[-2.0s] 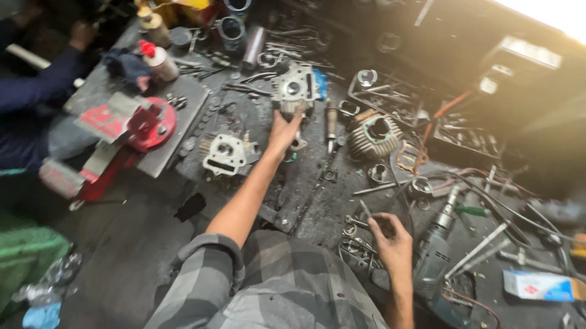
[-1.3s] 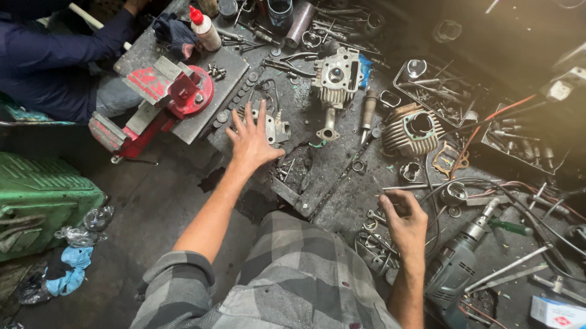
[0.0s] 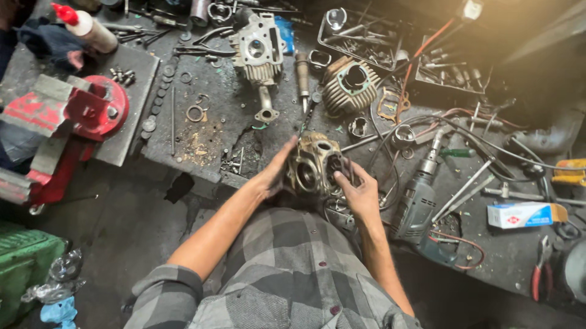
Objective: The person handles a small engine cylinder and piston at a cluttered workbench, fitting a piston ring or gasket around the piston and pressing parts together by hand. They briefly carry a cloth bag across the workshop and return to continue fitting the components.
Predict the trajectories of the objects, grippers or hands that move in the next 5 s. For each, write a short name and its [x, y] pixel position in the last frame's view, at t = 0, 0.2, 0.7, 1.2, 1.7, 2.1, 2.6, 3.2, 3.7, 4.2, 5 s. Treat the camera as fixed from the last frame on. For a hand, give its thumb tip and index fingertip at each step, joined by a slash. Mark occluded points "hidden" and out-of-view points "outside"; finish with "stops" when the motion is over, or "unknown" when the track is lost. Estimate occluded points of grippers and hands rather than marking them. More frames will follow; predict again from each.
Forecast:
grimy engine cylinder head: [313, 166] [312, 160] [307, 159] [312, 159] stops
thin metal scraper blade: [351, 171] [347, 172] [338, 171] [316, 189] [316, 189] [320, 190] [321, 194] [317, 193] [322, 188] [327, 192] [327, 174]
left hand: [293, 139]/[315, 150] [305, 162]/[293, 143] [297, 193]/[308, 133] [326, 194]/[313, 141] [321, 196]/[315, 144] [327, 195]/[315, 145] [328, 197]/[317, 144] [323, 199]/[318, 152] [327, 195]/[316, 153] [332, 195]/[316, 145] [334, 178]/[315, 142]
right hand: [336, 174]/[340, 159] [332, 179]/[336, 164] [339, 185]/[339, 176] [326, 200]/[330, 196] [326, 201]/[330, 197] [326, 201]/[331, 198] [329, 204]/[332, 200] [328, 205]/[331, 200] [332, 202]/[336, 199] [335, 201]/[337, 195] [337, 186]/[341, 183]

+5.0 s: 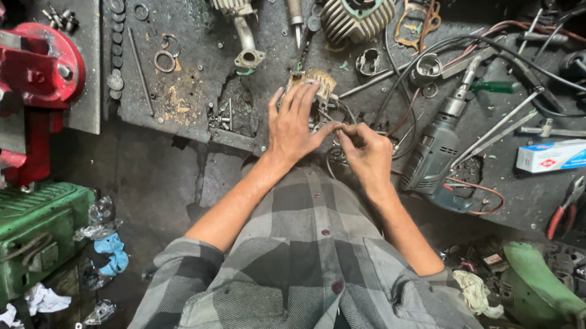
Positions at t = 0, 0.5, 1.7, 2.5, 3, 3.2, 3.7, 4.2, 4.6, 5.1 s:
grimy engine cylinder head: [309, 99] [300, 96] [295, 94] stops
thin metal scraper blade: [331, 120] [331, 135] [303, 134] [302, 136] [310, 125] [312, 132] [308, 138] [306, 135] [306, 132] [303, 138]
left hand: [338, 125]/[314, 82] [301, 140]/[314, 82] [307, 144]/[306, 88] [309, 147]/[307, 89] [315, 132]/[306, 83] [315, 137]/[308, 83] [313, 145]/[306, 83] [313, 144]/[307, 89] [314, 142]/[308, 87] [308, 147]/[307, 85]
right hand: [343, 134]/[348, 130] [341, 148]/[343, 140] [310, 149]/[314, 143] [311, 150]/[317, 146] [318, 141]/[323, 137] [317, 142]/[322, 138] [314, 149]/[318, 145] [314, 148]/[318, 142] [315, 146]/[319, 142] [310, 150]/[313, 144]

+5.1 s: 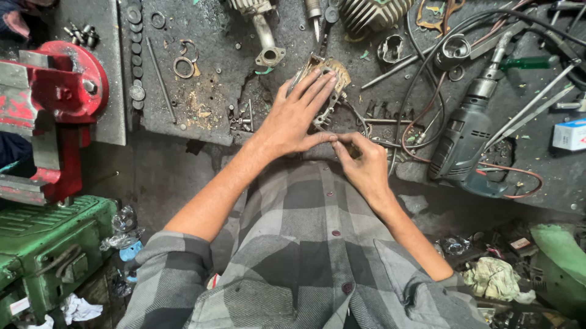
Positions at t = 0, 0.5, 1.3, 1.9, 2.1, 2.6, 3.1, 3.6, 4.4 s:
thin metal scraper blade: [328, 133] [331, 129] [330, 126] [331, 127] [332, 128] [342, 122] [348, 120] [346, 119] [346, 107]
left hand: [334, 141]/[331, 78] [337, 137]/[331, 77] [339, 135]/[330, 77] [339, 136]/[330, 78] [340, 135]/[330, 80] [351, 128]/[331, 69] [356, 123]/[331, 71] [357, 124]/[334, 74] [354, 114]/[328, 63]
right hand: [336, 143]/[339, 137] [340, 141]/[344, 138] [340, 140]/[346, 137] [341, 141]/[346, 136] [342, 140]/[346, 136] [352, 133]/[356, 130] [359, 130]/[363, 122] [362, 130]/[365, 123] [356, 119]/[361, 115]

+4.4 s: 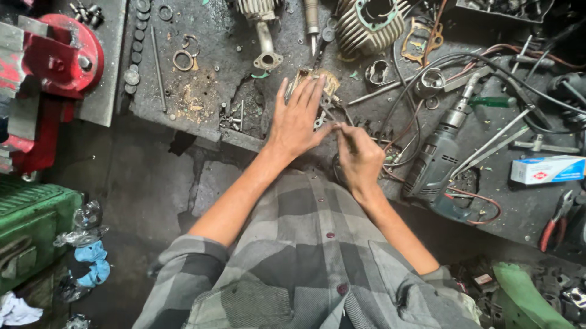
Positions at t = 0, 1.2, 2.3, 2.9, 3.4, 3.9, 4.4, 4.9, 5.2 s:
left hand: [339, 126]/[320, 76] [341, 128]/[322, 85] [343, 127]/[323, 78] [343, 123]/[323, 88] [344, 125]/[321, 79] [345, 118]/[319, 88] [348, 117]/[321, 76] [346, 115]/[321, 68] [347, 114]/[316, 67]
right hand: [340, 131]/[345, 127] [344, 132]/[347, 127] [344, 133]/[348, 126] [344, 129]/[348, 127] [346, 133]/[350, 126] [348, 124]/[354, 120] [349, 123]/[354, 117] [351, 119]/[354, 110] [350, 118]/[356, 113]

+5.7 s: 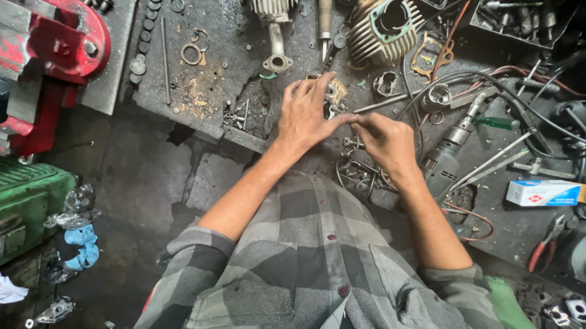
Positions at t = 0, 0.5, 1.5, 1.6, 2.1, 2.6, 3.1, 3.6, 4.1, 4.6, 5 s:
left hand: [353, 121]/[329, 71] [350, 116]/[327, 66] [349, 113]/[325, 70] [346, 122]/[328, 73] [349, 122]/[333, 77] [346, 123]/[333, 78] [342, 132]/[337, 83] [340, 131]/[336, 81] [344, 131]/[333, 81] [345, 126]/[333, 79] [346, 113]/[329, 68]
right hand: [353, 127]/[361, 123] [353, 123]/[360, 117] [350, 119]/[356, 115] [347, 126]/[353, 121] [350, 128]/[356, 122] [352, 131]/[359, 126] [349, 136]/[355, 129] [345, 135]/[351, 129] [345, 137]/[352, 133] [348, 133]/[355, 128] [349, 120]/[357, 114]

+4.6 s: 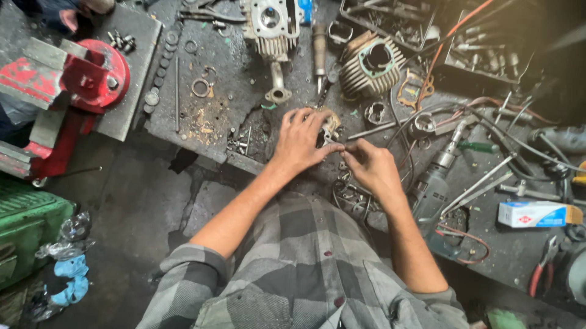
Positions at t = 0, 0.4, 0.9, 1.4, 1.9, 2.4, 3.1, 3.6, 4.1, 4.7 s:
thin metal scraper blade: [339, 144] [341, 139] [344, 130] [366, 128] [336, 148] [328, 148] [332, 145] [330, 137] [332, 132] [332, 131]
left hand: [340, 151]/[328, 109] [340, 140]/[324, 101] [341, 136]/[328, 99] [324, 153]/[300, 105] [278, 148]/[317, 105] [327, 155]/[312, 104] [331, 148]/[316, 105] [334, 141]/[308, 94] [335, 136]/[311, 107] [336, 132]/[312, 105]
right hand: [343, 158]/[350, 154] [343, 146]/[351, 141] [346, 140]/[353, 135] [368, 139]/[371, 139] [343, 159]/[345, 149] [332, 158]/[336, 149] [333, 153]/[337, 144] [338, 147]/[342, 138] [343, 143]/[344, 133] [337, 142]/[340, 139]

